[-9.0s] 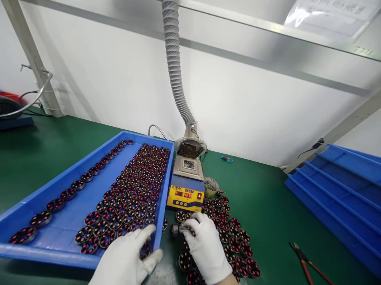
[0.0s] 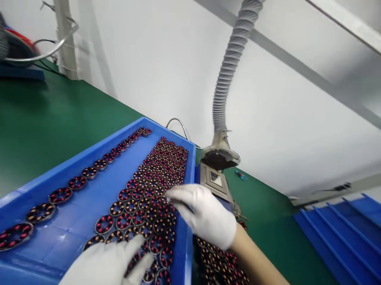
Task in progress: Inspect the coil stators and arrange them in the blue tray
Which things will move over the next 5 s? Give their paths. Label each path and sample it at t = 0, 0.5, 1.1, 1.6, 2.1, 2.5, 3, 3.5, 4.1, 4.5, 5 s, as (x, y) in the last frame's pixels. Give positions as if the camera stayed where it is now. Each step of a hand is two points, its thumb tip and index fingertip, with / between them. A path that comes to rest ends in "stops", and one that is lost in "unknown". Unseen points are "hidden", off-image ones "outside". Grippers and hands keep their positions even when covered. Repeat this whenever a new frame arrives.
round coil stator: hidden hidden (280, 262) (297, 268) (284, 253) (282, 262) (299, 274) (274, 250) (271, 253) (283, 259) (260, 243)
right hand: (174, 200)/(163, 195) (184, 262)/(180, 243) (280, 281)/(269, 230) (328, 271)/(284, 227) (293, 252)/(264, 218) (315, 270)/(277, 235) outside (263, 248)/(240, 214) (265, 245)/(244, 218) (313, 261)/(275, 232) (269, 245)/(243, 218)

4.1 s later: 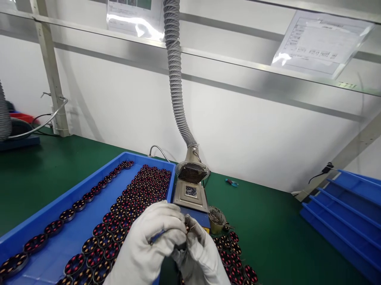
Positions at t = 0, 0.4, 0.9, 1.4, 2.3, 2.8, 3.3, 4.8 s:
round coil stator: (182, 236) (187, 237) (178, 231) (187, 230) (186, 242) (186, 236) hidden (177, 243)
left hand: (177, 227)/(185, 233) (181, 252)/(195, 219) (175, 227)/(180, 215) (176, 241)/(185, 213) (171, 239)/(180, 244) (168, 236)/(178, 243) (171, 216)/(174, 213) (168, 204)/(163, 195)
right hand: (186, 233)/(181, 217) (200, 231)/(186, 218) (187, 231)/(180, 217) (202, 226)/(183, 216) (196, 244)/(183, 221) (187, 233)/(190, 218) unknown

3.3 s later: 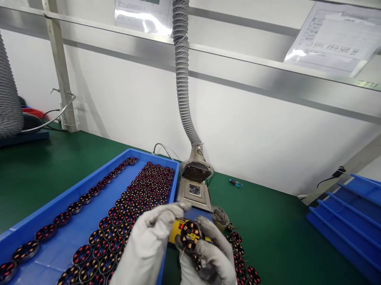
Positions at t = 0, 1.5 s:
left hand: (180, 214)/(182, 211) (176, 202)/(170, 193)

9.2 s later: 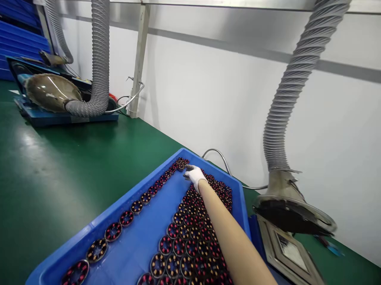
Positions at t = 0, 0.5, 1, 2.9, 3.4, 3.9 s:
round coil stator: (186, 172) (199, 181) stops
right hand: (181, 165)/(181, 164) outside outside unknown

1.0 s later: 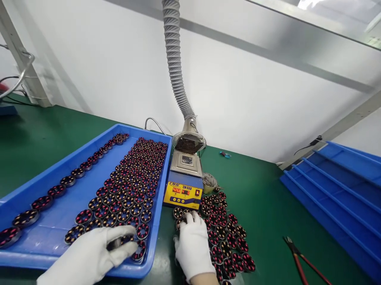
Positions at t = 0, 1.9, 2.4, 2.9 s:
round coil stator: (181, 226) (175, 281) (178, 267) (181, 256)
right hand: (176, 235)/(178, 223) outside/(191, 274) (217, 227)/(219, 231) (176, 265)/(169, 235)

